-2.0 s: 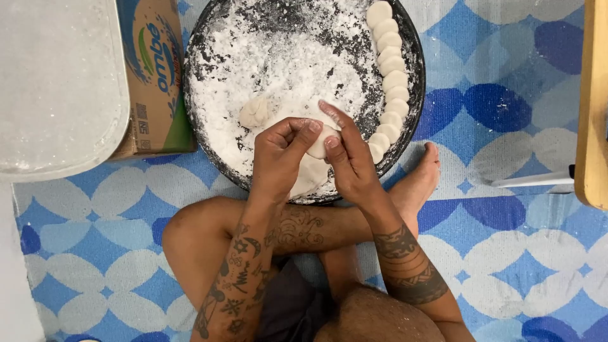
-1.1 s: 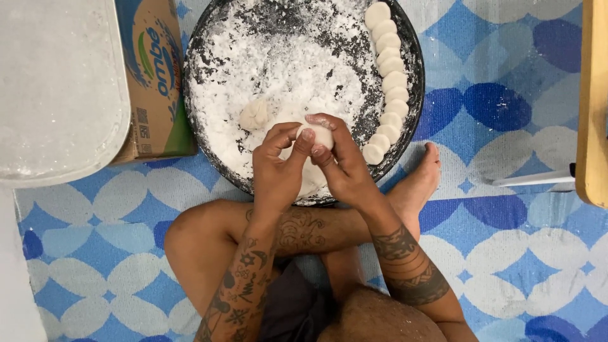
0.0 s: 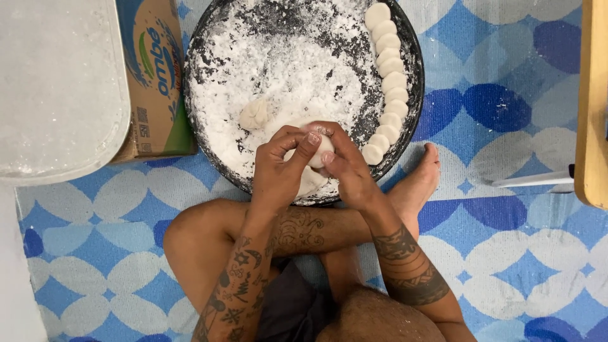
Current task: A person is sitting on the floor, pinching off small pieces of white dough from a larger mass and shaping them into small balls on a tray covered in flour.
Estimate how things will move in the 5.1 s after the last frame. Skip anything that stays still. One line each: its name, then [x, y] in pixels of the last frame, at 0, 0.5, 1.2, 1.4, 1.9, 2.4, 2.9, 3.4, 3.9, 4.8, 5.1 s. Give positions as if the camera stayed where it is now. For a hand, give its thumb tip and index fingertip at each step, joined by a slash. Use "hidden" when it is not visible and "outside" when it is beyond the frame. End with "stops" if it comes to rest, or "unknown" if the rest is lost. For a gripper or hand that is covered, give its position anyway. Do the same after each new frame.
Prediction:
small white dough disc: [319, 149] [311, 138] [315, 146] [313, 139] [322, 132] [322, 135] [315, 146] [316, 151] [314, 152] [316, 144] [313, 142]
left hand: [319, 135]/[322, 155] [299, 126]/[309, 130] [320, 137]/[322, 146] [312, 128]/[322, 132] [321, 142]/[324, 126] [319, 143]/[323, 139] [312, 142]/[315, 144] [310, 150]/[316, 151] [308, 148]/[312, 154] [297, 135]/[321, 140] [311, 143]/[317, 148]
right hand: [327, 157]/[304, 125] [309, 162]/[314, 105] [318, 152]/[306, 127] [319, 139]/[303, 121] [331, 142]/[318, 114] [333, 145]/[325, 111] [323, 149]/[304, 131] [325, 148]/[313, 130] [311, 156]/[301, 139] [319, 151]/[309, 118] [322, 152]/[320, 109]

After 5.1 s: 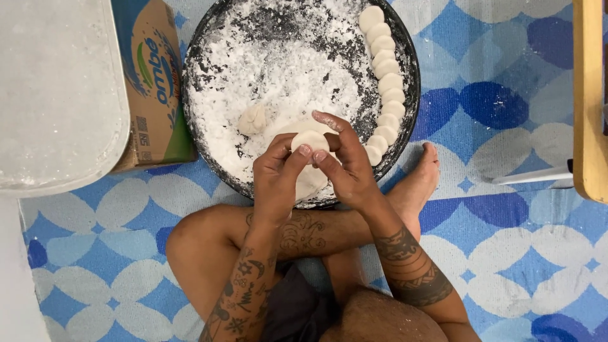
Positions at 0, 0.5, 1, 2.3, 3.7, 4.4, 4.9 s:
left hand: [309, 146]/[314, 151] [316, 147]/[316, 144] [343, 175]/[292, 114] [323, 154]/[311, 122] [295, 144]/[282, 117] [329, 170]/[295, 117] [318, 163]/[297, 120]
right hand: [320, 155]/[316, 112] [330, 143]/[321, 130] [330, 133]/[332, 147] [324, 146]/[318, 133] [319, 148]/[320, 127] [323, 141]/[319, 127] [317, 143]/[316, 135]

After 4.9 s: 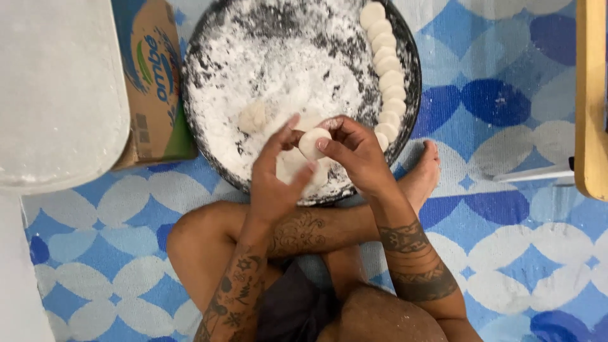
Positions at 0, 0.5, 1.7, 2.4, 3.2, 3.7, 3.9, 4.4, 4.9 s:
small white dough disc: [314, 143] [314, 141] [312, 142] [305, 142] [304, 140] [303, 141] [316, 140] [358, 138] [366, 165]
left hand: [316, 161]/[296, 117] [318, 156]/[305, 122] [309, 151]/[300, 121] [299, 136]/[299, 137] [309, 143]/[303, 140] [305, 149]/[287, 126] [319, 148]/[298, 122] [354, 148]/[347, 132] [357, 172]/[356, 162]
right hand: [316, 140]/[315, 132] [318, 141]/[323, 120] [313, 146]/[311, 139] [334, 127]/[309, 126] [320, 137]/[314, 134] [311, 142]/[310, 135] [323, 147]/[321, 133] [357, 142]/[361, 131] [368, 170]/[374, 163]

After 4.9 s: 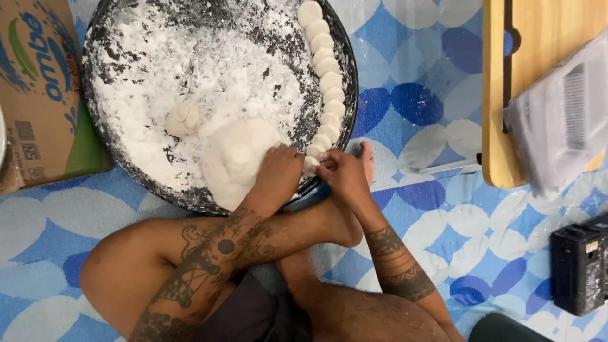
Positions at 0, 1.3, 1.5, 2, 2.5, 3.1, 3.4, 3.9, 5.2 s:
small white dough disc: [310, 165] [322, 48] stops
small white dough lump: [185, 118] [255, 122] [256, 128] [249, 151] [277, 157] [252, 118] [226, 112] [234, 123] [231, 130]
round black floured tray: [219, 85] [226, 71] [218, 64] [222, 88] stops
left hand: [301, 172]/[299, 162] [271, 139]/[257, 112] [272, 143]/[261, 116] [254, 166]/[249, 140] [291, 165]/[278, 145] [277, 140]/[267, 101] [244, 108]/[239, 100] [258, 124]/[253, 110] [245, 140]/[236, 119]
right hand: [311, 170]/[316, 162] [328, 18]/outside [314, 32]/[315, 19] [317, 130]/[325, 107] [294, 185]/[296, 141] [269, 121]/[275, 109] [237, 100]/[242, 90] [253, 113]/[251, 101] [271, 95]/[266, 86]

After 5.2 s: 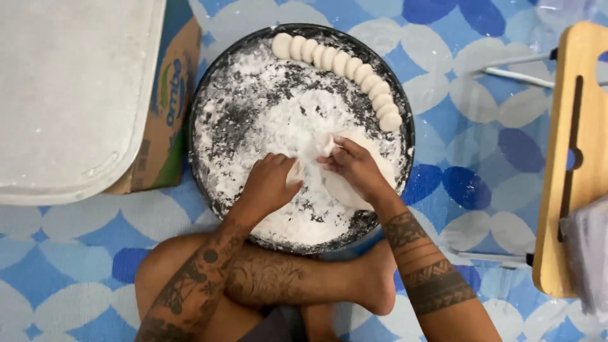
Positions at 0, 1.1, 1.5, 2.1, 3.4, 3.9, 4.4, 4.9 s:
small white dough lump: [294, 173] [299, 174] [315, 176] [315, 177] [334, 172] [333, 171] [327, 159] [322, 168]
left hand: [300, 183]/[296, 162] [297, 191]/[297, 164] [313, 190]/[316, 170] [319, 183]/[311, 179] [334, 195]/[320, 162] [333, 188]/[326, 157] [321, 170]/[313, 158] [320, 169]/[314, 157]
right hand: [334, 150]/[330, 141] [342, 156]/[349, 141] [317, 174]/[318, 163] [320, 172]/[318, 178] [331, 172]/[330, 162] [331, 163]/[338, 143] [328, 166]/[331, 150] [333, 166]/[338, 154]

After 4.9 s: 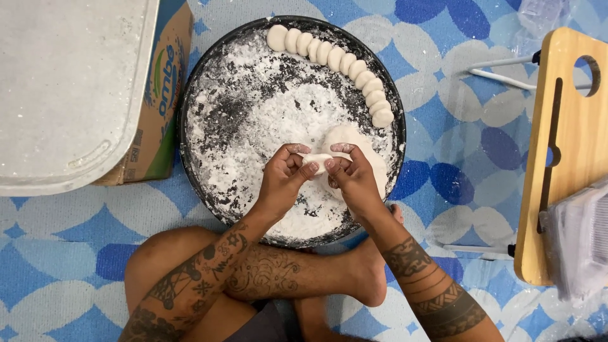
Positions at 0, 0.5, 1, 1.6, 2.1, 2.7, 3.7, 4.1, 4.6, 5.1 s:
left hand: [316, 163]/[309, 150] [321, 168]/[319, 155] [321, 174]/[313, 136] [323, 174]/[319, 166] [325, 167]/[317, 175] [320, 179]/[318, 145] [319, 175]/[319, 145] [322, 175]/[316, 151] [314, 165]/[311, 160] [324, 175]/[318, 138]
right hand: [328, 160]/[333, 148] [334, 155]/[331, 147] [332, 163]/[334, 149] [328, 158]/[323, 155] [329, 160]/[325, 155] [334, 161]/[335, 153] [314, 168]/[324, 165] [327, 153]/[318, 177] [318, 164]/[319, 151] [330, 151]/[326, 147]

